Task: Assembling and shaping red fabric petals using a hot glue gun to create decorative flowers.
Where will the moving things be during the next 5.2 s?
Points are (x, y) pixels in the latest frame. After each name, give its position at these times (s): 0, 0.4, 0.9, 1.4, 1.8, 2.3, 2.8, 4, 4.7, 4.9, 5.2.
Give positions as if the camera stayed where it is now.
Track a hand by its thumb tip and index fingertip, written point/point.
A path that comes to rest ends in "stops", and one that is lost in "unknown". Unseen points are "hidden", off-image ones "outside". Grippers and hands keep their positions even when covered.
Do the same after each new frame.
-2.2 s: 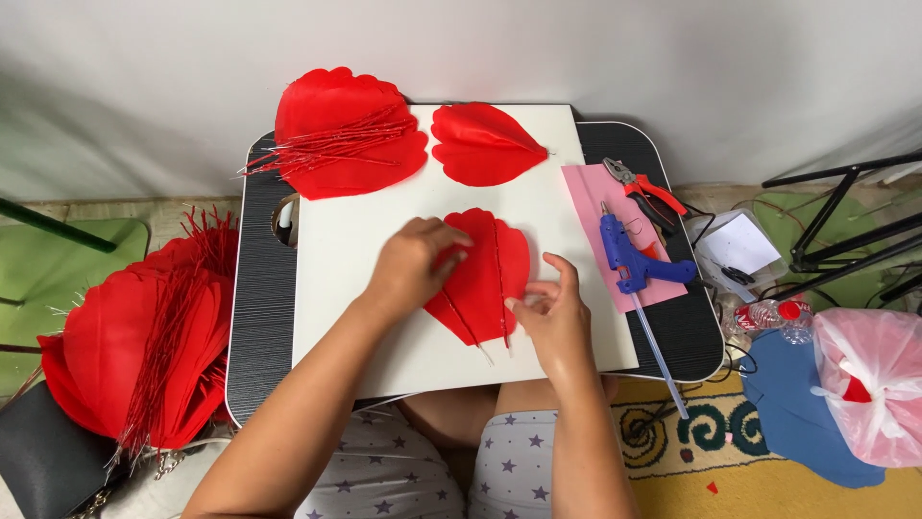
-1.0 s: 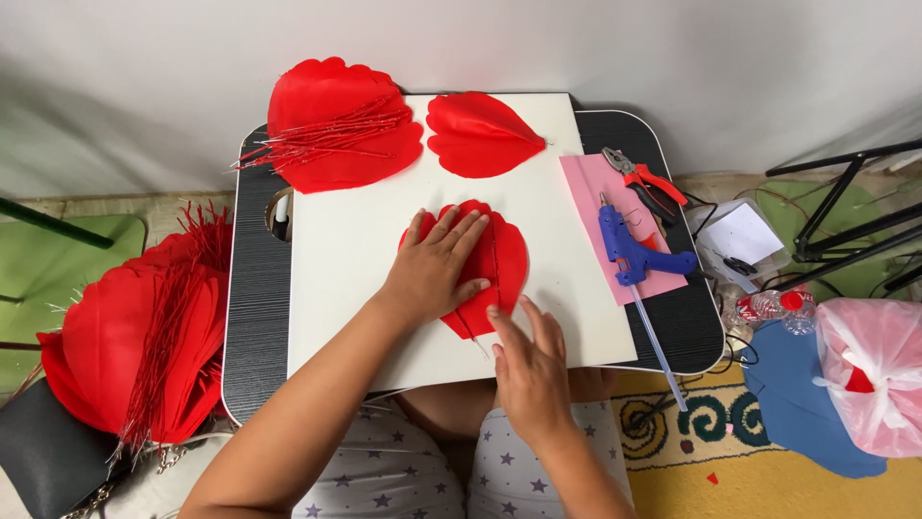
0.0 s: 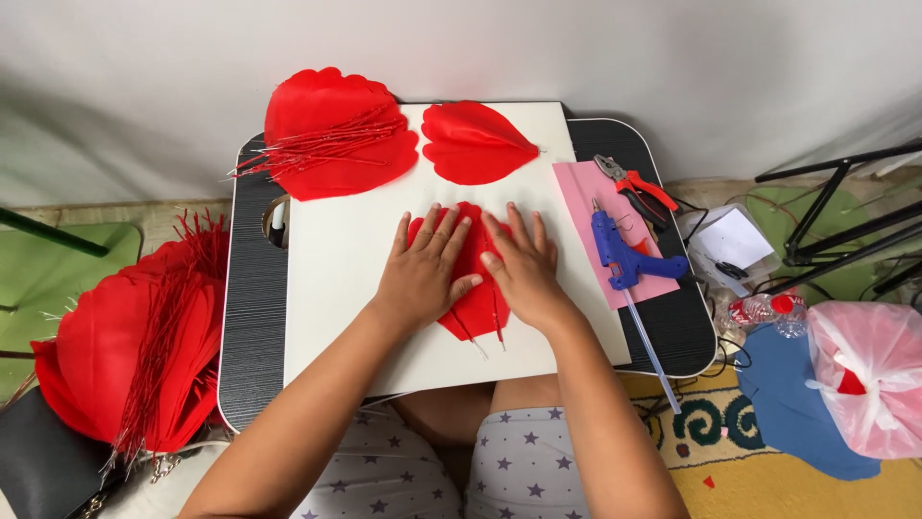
red fabric petal with wire ribs: (467, 270) (463, 268) (458, 290) (461, 306) (509, 181) (462, 292) (465, 291) (465, 281) (437, 308) (445, 302) (468, 292)
left hand: (481, 275)/(465, 223) (465, 313)/(438, 259) (491, 254)/(518, 247) (504, 260)/(506, 262) (510, 159)/(515, 164) (387, 299)/(404, 294) (480, 309)/(485, 261) (421, 364)/(439, 339) (470, 359)/(482, 357) (475, 360)/(486, 357) (481, 360)/(475, 349)
right hand: (488, 253)/(489, 215) (496, 309)/(519, 308) (493, 347)/(508, 338) (540, 338)/(549, 309) (559, 297)/(566, 263) (583, 325)/(574, 303) (606, 329)/(601, 312) (478, 337)/(478, 346) (539, 365)/(516, 358) (532, 363)/(496, 360) (516, 366)/(512, 368)

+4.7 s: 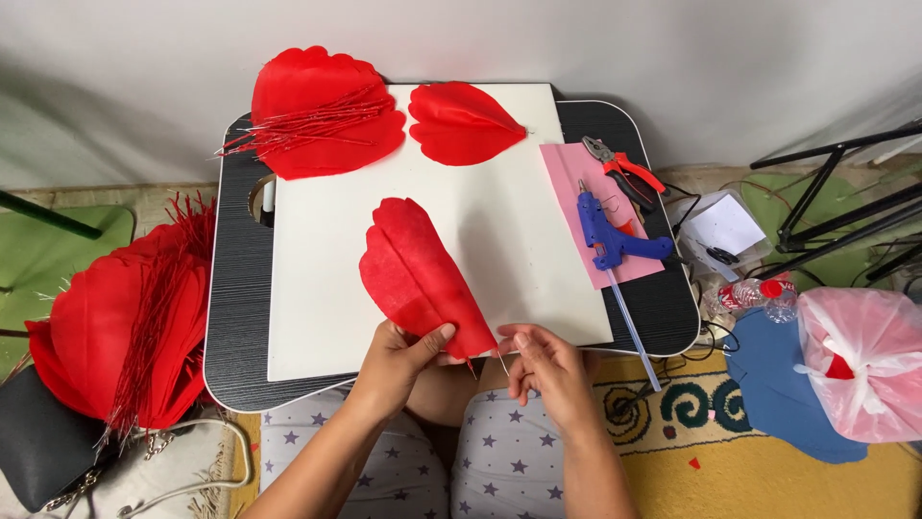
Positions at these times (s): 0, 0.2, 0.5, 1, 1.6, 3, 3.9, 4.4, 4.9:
red fabric petal with wire ribs: (421, 280) (428, 274) (452, 266) (467, 269) (455, 277) (453, 269) (433, 147) (445, 158) (423, 210)
left hand: (451, 329)/(464, 328) (456, 329)/(467, 328) (463, 331)/(459, 322) (468, 338)/(453, 324) (452, 337)/(444, 354) (471, 348)/(457, 328) (454, 229)/(447, 205) (446, 228)/(444, 212) (433, 260)/(428, 247)
right hand: (520, 337)/(499, 331) (512, 334)/(478, 331) (499, 339)/(495, 342) (481, 351)/(484, 356) (483, 351)/(478, 337) (464, 349)/(467, 334) (455, 223)/(455, 224) (463, 229)/(464, 224) (579, 274)/(591, 255)

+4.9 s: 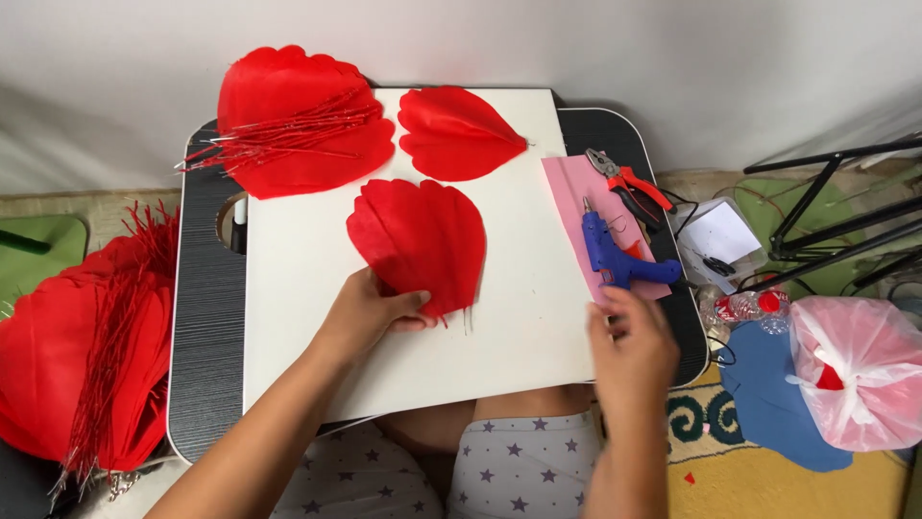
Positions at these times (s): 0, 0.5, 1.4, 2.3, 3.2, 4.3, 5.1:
red fabric petal with wire ribs: (419, 245) (421, 270) (415, 270) stops
blue hot glue gun: (614, 259) (617, 264) (532, 360) (500, 369) (495, 371) (489, 371) (484, 360)
left hand: (431, 300)/(423, 282) (372, 309)/(376, 277) (408, 307)/(424, 248) (409, 312)/(423, 254) stops
right hand: (590, 311)/(603, 290) (647, 287)/(639, 255) (518, 386)/(496, 381) (480, 392)/(480, 410) (477, 393)/(486, 423) (470, 392)/(484, 423) (466, 380)/(479, 407)

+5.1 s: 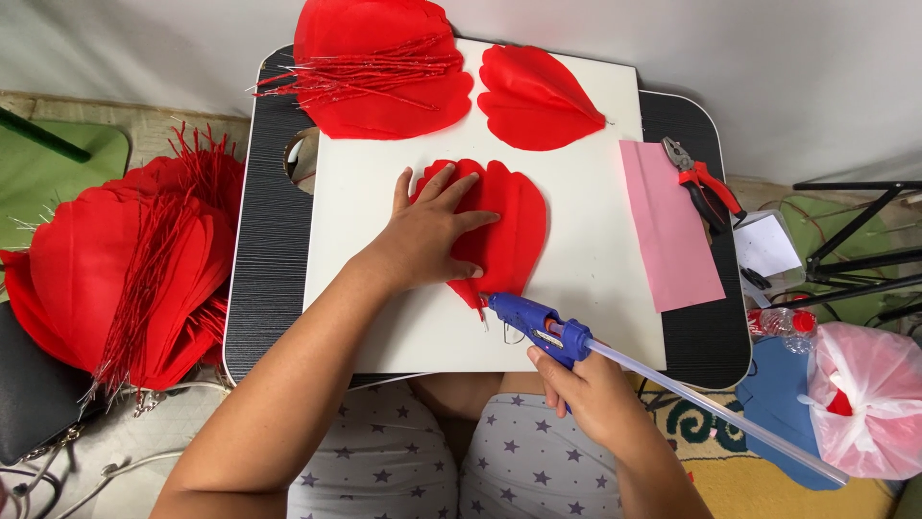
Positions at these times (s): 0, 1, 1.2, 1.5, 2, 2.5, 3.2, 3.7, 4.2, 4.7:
red fabric petal with wire ribs: (483, 234) (483, 234) (484, 234) (486, 232) (488, 234) (484, 238) (479, 244) (474, 224) (489, 260) (515, 277)
blue hot glue gun: (547, 333) (557, 356) (559, 386) (642, 318) (672, 278) stops
left hand: (474, 276)/(495, 220) (474, 277)/(496, 220) (475, 267)/(495, 206) (448, 202)/(450, 160) (443, 211)/(423, 175) (458, 291)/(430, 293) (403, 300)/(377, 258) (450, 237)/(441, 228) (484, 286)/(471, 281) (492, 330)/(479, 310)
right hand: (533, 350)/(542, 378) (543, 379)/(547, 387) (569, 398)/(565, 369) (677, 351)/(673, 321) (672, 311)/(694, 275) (529, 283)/(539, 291) (518, 283)/(528, 286) (527, 273)/(539, 270) (528, 341)/(535, 286) (538, 352)/(547, 344)

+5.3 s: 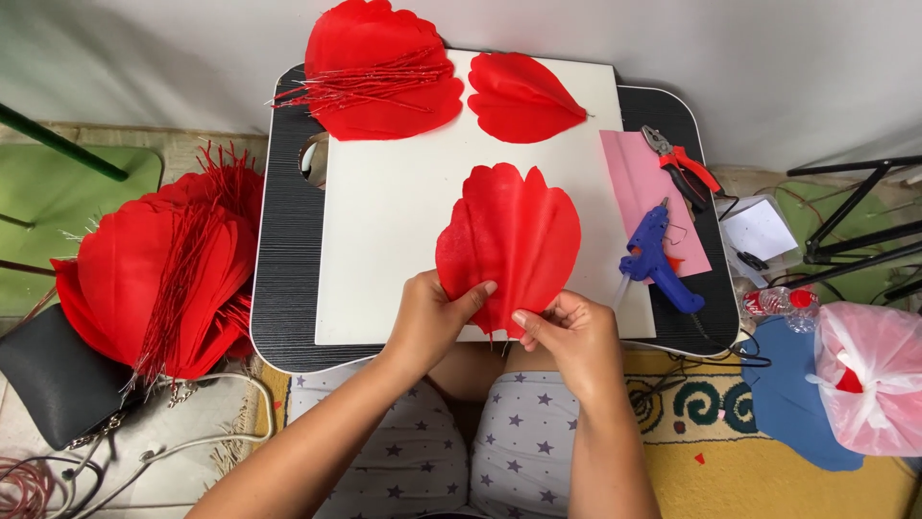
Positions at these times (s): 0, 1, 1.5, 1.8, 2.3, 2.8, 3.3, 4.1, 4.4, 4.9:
red fabric petal with wire ribs: (509, 247) (472, 257) (479, 252) (477, 254) (482, 260) (484, 258) (487, 261) (493, 264) (491, 262) (490, 256)
left hand: (484, 290)/(476, 288) (475, 297)/(463, 295) (487, 317)/(463, 306) (483, 320)/(462, 309) (489, 316)/(465, 305) (485, 305)/(467, 298) (482, 305)/(475, 300) (495, 306)/(489, 305) (494, 308)/(487, 303) (501, 303)/(494, 297)
right hand: (514, 314)/(520, 316) (507, 320)/(512, 313) (499, 323)/(508, 320) (496, 325)/(502, 323) (498, 328)/(506, 327) (496, 325)/(502, 323) (498, 330)/(504, 327) (501, 335)/(503, 320) stops

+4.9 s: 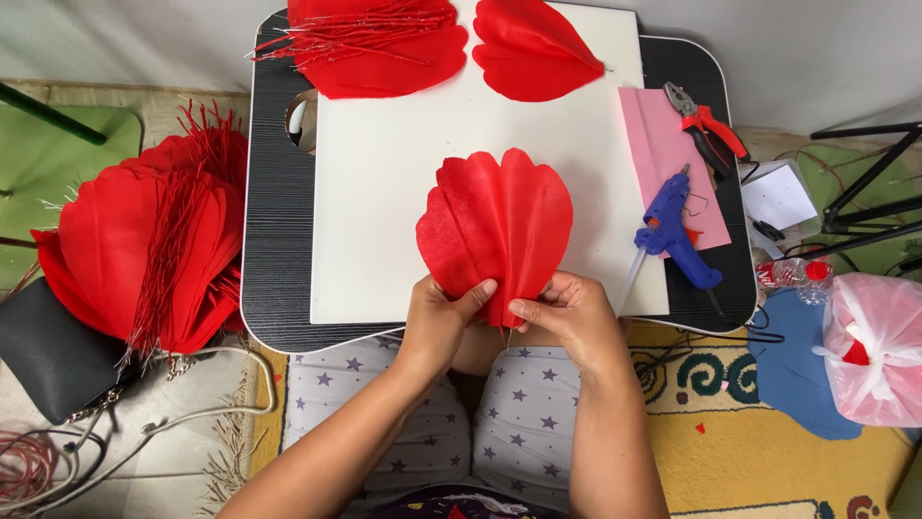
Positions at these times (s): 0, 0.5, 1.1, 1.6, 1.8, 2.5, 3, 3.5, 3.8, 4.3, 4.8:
red fabric petal with wire ribs: (496, 231) (491, 231) (486, 232) (486, 231) (485, 231) (491, 224) (498, 220) (495, 223) (472, 225) (461, 231) (456, 221)
left hand: (507, 282)/(499, 275) (499, 282)/(491, 275) (490, 283)/(483, 274) (493, 281)/(486, 272) (493, 281)/(486, 271) (506, 302)/(486, 278) (516, 311)/(503, 276) (501, 317)/(490, 290) (496, 319)/(480, 291) (498, 313)/(469, 283) (483, 309)/(460, 296)
right hand: (507, 309)/(509, 294) (507, 307)/(509, 295) (506, 305)/(509, 296) (506, 302)/(508, 294) (505, 301)/(508, 294) (502, 296)/(508, 292) (504, 302)/(508, 281) (500, 303)/(510, 282) (500, 297)/(504, 284) (491, 301)/(505, 307) (484, 314)/(495, 324)

